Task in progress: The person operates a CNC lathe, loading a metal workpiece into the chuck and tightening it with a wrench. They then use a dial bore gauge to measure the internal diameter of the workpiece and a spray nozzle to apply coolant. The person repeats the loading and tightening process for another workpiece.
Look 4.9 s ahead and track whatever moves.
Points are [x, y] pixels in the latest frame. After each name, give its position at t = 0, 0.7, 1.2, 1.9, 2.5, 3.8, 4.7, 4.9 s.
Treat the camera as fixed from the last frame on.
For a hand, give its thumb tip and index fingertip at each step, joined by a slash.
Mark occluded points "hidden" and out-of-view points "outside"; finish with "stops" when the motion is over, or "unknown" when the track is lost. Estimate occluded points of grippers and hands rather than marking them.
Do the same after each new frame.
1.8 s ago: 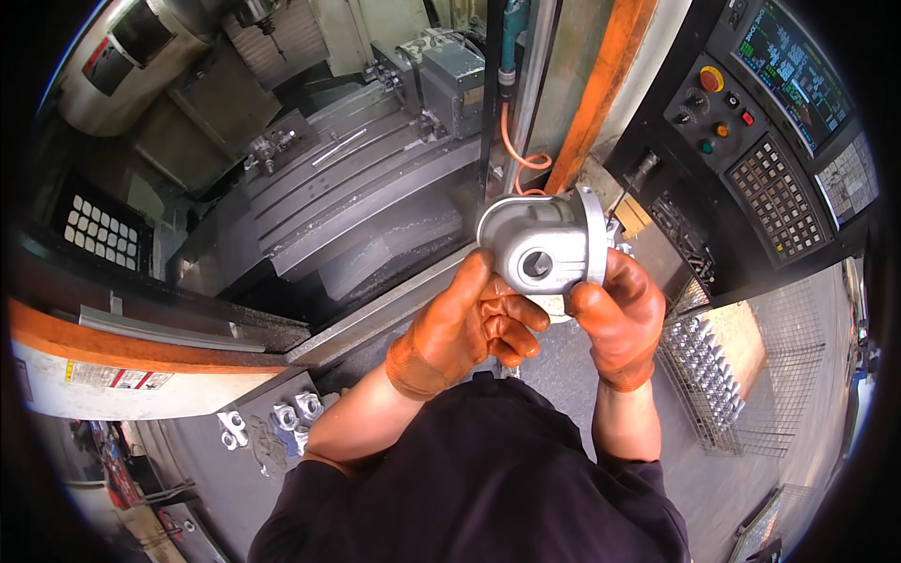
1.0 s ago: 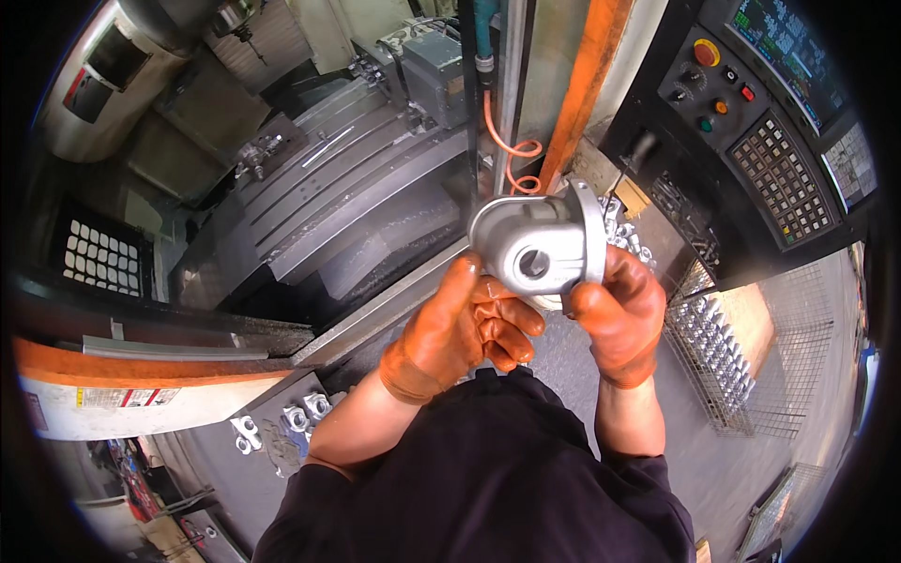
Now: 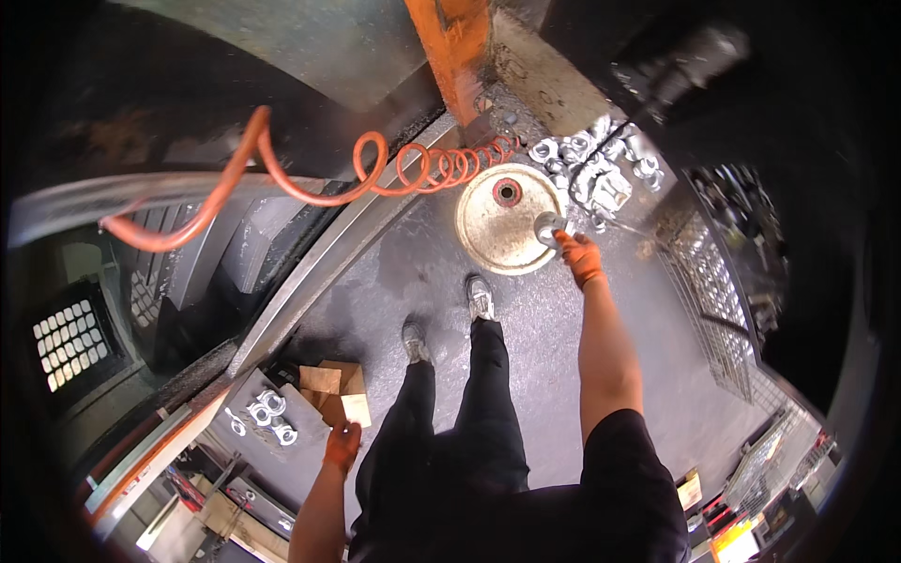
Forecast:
silver flanged metal housing with side hole: [550, 228] [542, 192] hidden hidden hidden hidden hidden hidden
silver flanged metal housing: [273, 403] [273, 403] [273, 403] [273, 403] [268, 399] [119, 466] [85, 311] [80, 305]
left hand: [357, 424]/[353, 421] [369, 445]/[358, 435] [324, 385]/[320, 381] [307, 430]/[316, 433] [280, 406]/[280, 404] [117, 475]/[111, 415] [81, 306]/[89, 270] [76, 299]/[85, 266]
right hand: [555, 232]/[566, 236] [545, 195]/[564, 191] [517, 271]/[526, 280] [322, 241]/[331, 240] [347, 333]/[352, 322] [124, 465]/[107, 417] unknown

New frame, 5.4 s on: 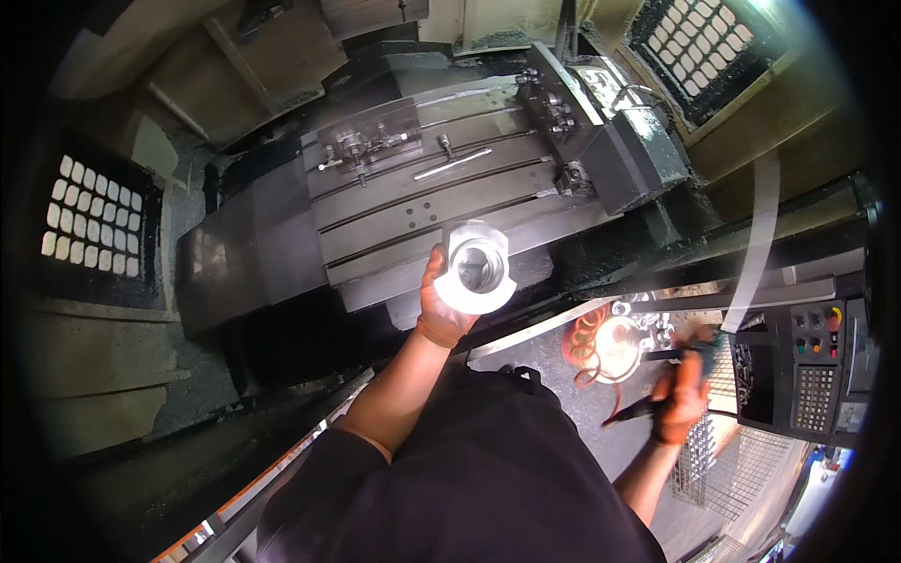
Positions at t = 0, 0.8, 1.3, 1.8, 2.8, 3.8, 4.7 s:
silver flanged metal housing: [474, 267] [438, 266] [400, 217] [378, 215] [365, 231] [357, 246] [358, 239]
teal air gun with long nozzle and orange coiled hose: [708, 352] [605, 194] [570, 335] [566, 342] [562, 332] [584, 360] [580, 339]
left hand: [433, 249]/[476, 234] [401, 256]/[431, 239] [367, 218]/[388, 205] [343, 218]/[363, 205] [337, 229]/[364, 208] [325, 238]/[358, 203] [325, 235]/[353, 204]
right hand: [685, 349]/[679, 332] [597, 213]/[602, 215] [571, 349]/[568, 334] [564, 354]/[566, 346] [562, 348]/[560, 335] [597, 376]/[587, 366] [581, 350]/[578, 333]

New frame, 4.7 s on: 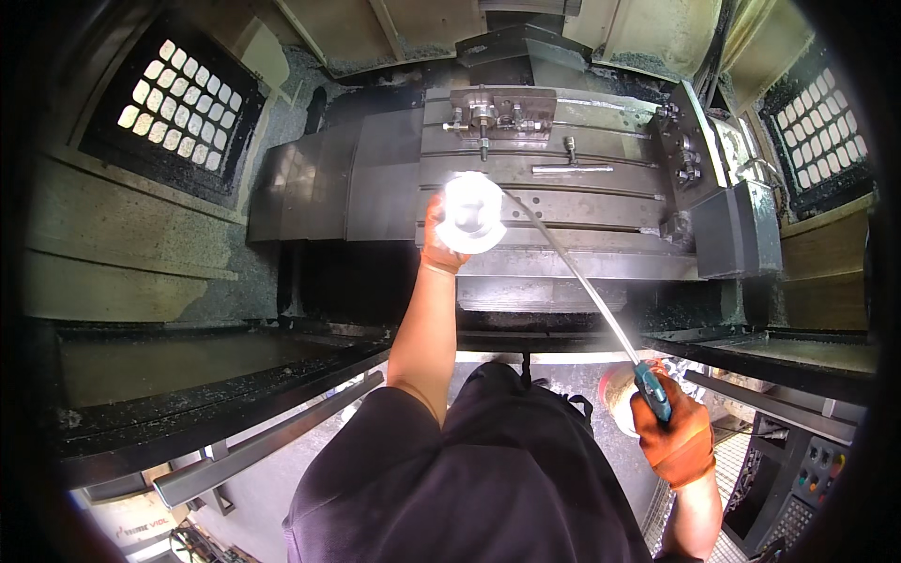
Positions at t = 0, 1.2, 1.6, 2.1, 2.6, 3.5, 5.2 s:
silver flanged metal housing: [470, 213] [479, 216] [495, 229] [543, 289] [596, 356] [595, 234] [666, 128]
teal air gun with long nozzle and orange coiled hose: [652, 393] [644, 422] [654, 464] [663, 498] [744, 503] [847, 416] hidden
left hand: [435, 196]/[471, 175] [443, 197]/[478, 173] [452, 209]/[495, 190] [504, 271]/[547, 239] [566, 359]/[612, 288] [539, 194]/[610, 167] [668, 140]/[660, 116]
right hand: [642, 401]/[646, 384] [636, 430]/[645, 407] [645, 471]/[651, 455] [655, 502]/[665, 487] [740, 490]/[751, 470] [840, 407]/[842, 417] [723, 154]/[724, 143]

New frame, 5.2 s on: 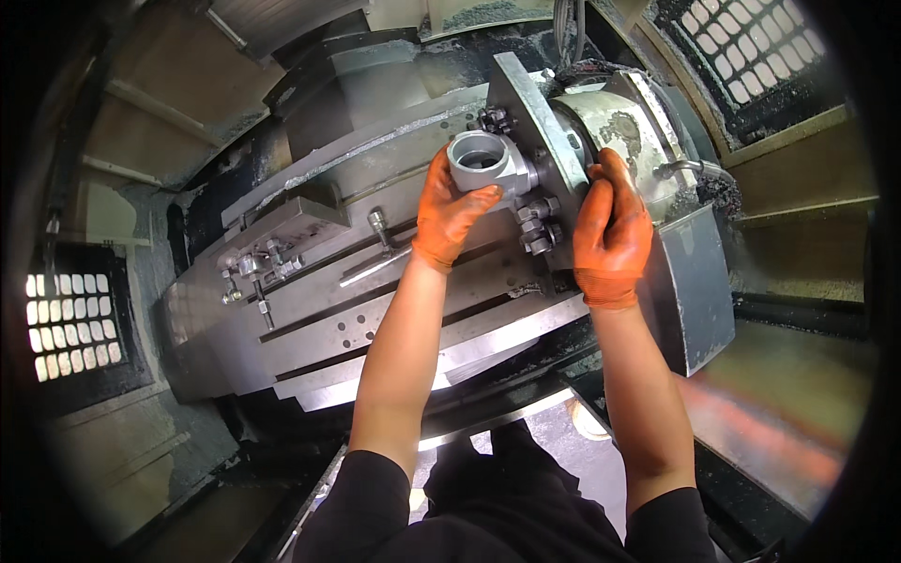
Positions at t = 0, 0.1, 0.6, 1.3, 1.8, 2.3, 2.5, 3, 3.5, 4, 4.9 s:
silver flanged metal housing: [489, 165] [488, 165] [492, 171] [497, 170] [495, 172] [501, 180] [509, 183] [517, 183] [512, 183] [513, 181] [502, 175]
dark steel fixture clamp with nut: [494, 121] [494, 121] [494, 121] [494, 121] [494, 121] [504, 128] [507, 104] [496, 114] [496, 124] [497, 124] [503, 120]
left hand: [493, 191]/[476, 143] [494, 193]/[473, 144] [497, 202]/[478, 148] [469, 184]/[476, 141] [487, 180]/[481, 142] [507, 140]/[506, 117] [517, 122]/[514, 116] [513, 122]/[503, 121] [491, 125]/[494, 138] [488, 118]/[498, 143] [502, 98]/[498, 122]
right hand: [606, 186]/[607, 156] [605, 186]/[609, 154] [598, 187]/[605, 158] [582, 193]/[590, 158] [536, 252]/[516, 177] [548, 260]/[514, 185] [557, 263]/[519, 190] [561, 260]/[522, 192] [561, 261]/[522, 192] [559, 262]/[523, 192] [548, 259]/[514, 187]

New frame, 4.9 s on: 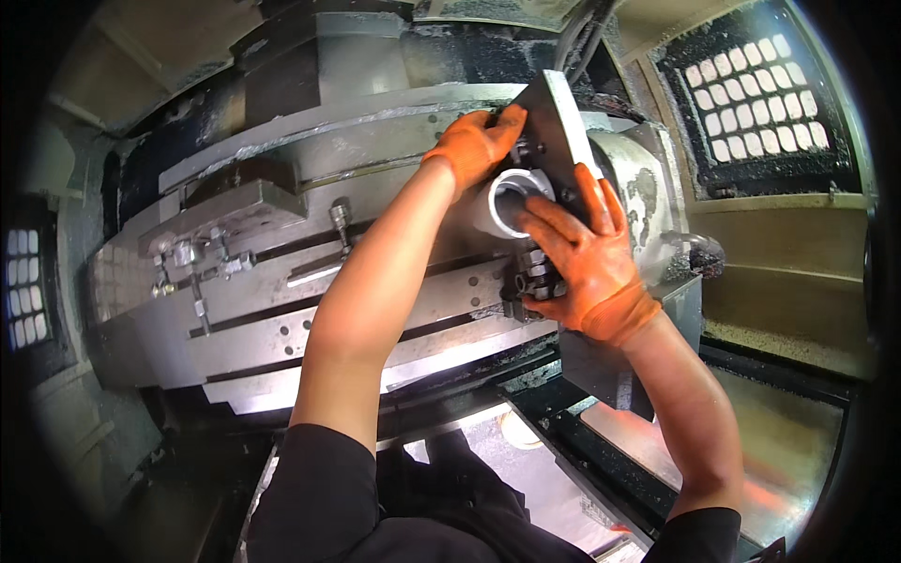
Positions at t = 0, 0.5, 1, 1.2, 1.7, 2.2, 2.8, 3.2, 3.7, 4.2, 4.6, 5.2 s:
dark steel fixture clamp with nut: [518, 138] [504, 134] [497, 137] stops
left hand: [521, 113]/[499, 133] [497, 120]/[494, 135] [535, 299]/[536, 259] [543, 301]/[539, 246] [570, 289]/[555, 260] [550, 293]/[529, 266] [555, 296]/[533, 247] [548, 288]/[533, 246] [540, 280]/[531, 253] [548, 278]/[538, 248] [552, 292]/[544, 254] [350, 262]/[359, 242]
right hand: [540, 300]/[525, 221] [542, 292]/[528, 213] [542, 287]/[534, 209] [534, 293]/[534, 205] [532, 300]/[538, 201] [549, 286]/[532, 206] [552, 280]/[531, 205] [548, 281]/[531, 205] [551, 282]/[536, 203] [549, 286]/[535, 203] [555, 294]/[543, 211] [558, 283]/[534, 210]

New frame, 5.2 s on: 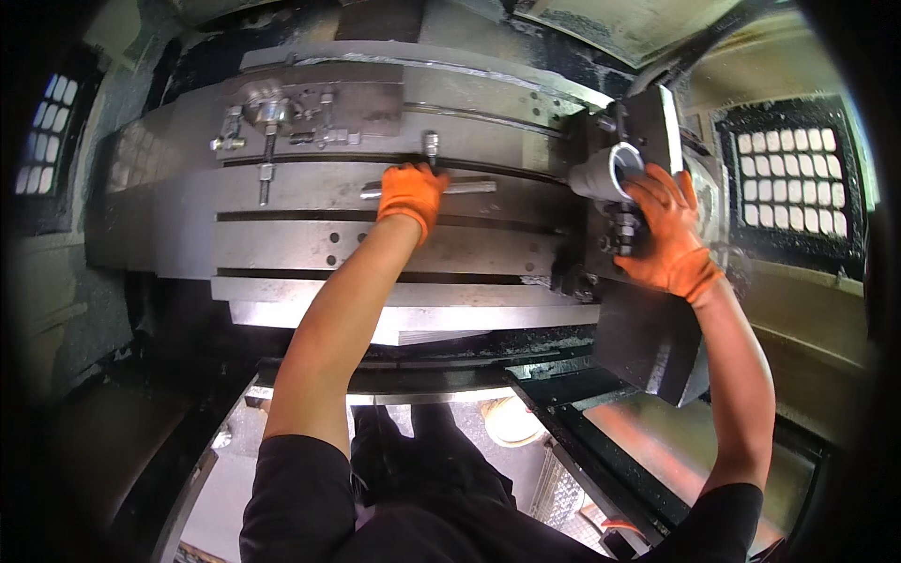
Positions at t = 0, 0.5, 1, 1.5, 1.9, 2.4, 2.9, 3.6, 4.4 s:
steel T-handle socket wrench: [431, 186] [519, 239] [548, 244] [552, 235] [547, 237] [542, 106] stops
left hand: [423, 192]/[437, 177] [541, 230]/[531, 226] [554, 209]/[562, 236] [567, 248]/[568, 228] [564, 240]/[567, 235] [561, 82]/[555, 99] [554, 78]/[565, 121] [566, 121]/[550, 124] [566, 102]/[539, 107]
right hand: [628, 258]/[629, 188] [618, 256]/[626, 182] [619, 252]/[625, 184] [619, 253]/[626, 185] [619, 260]/[627, 189] [614, 263]/[622, 193] [613, 262]/[621, 193] [610, 263]/[617, 193] [604, 266]/[617, 195]

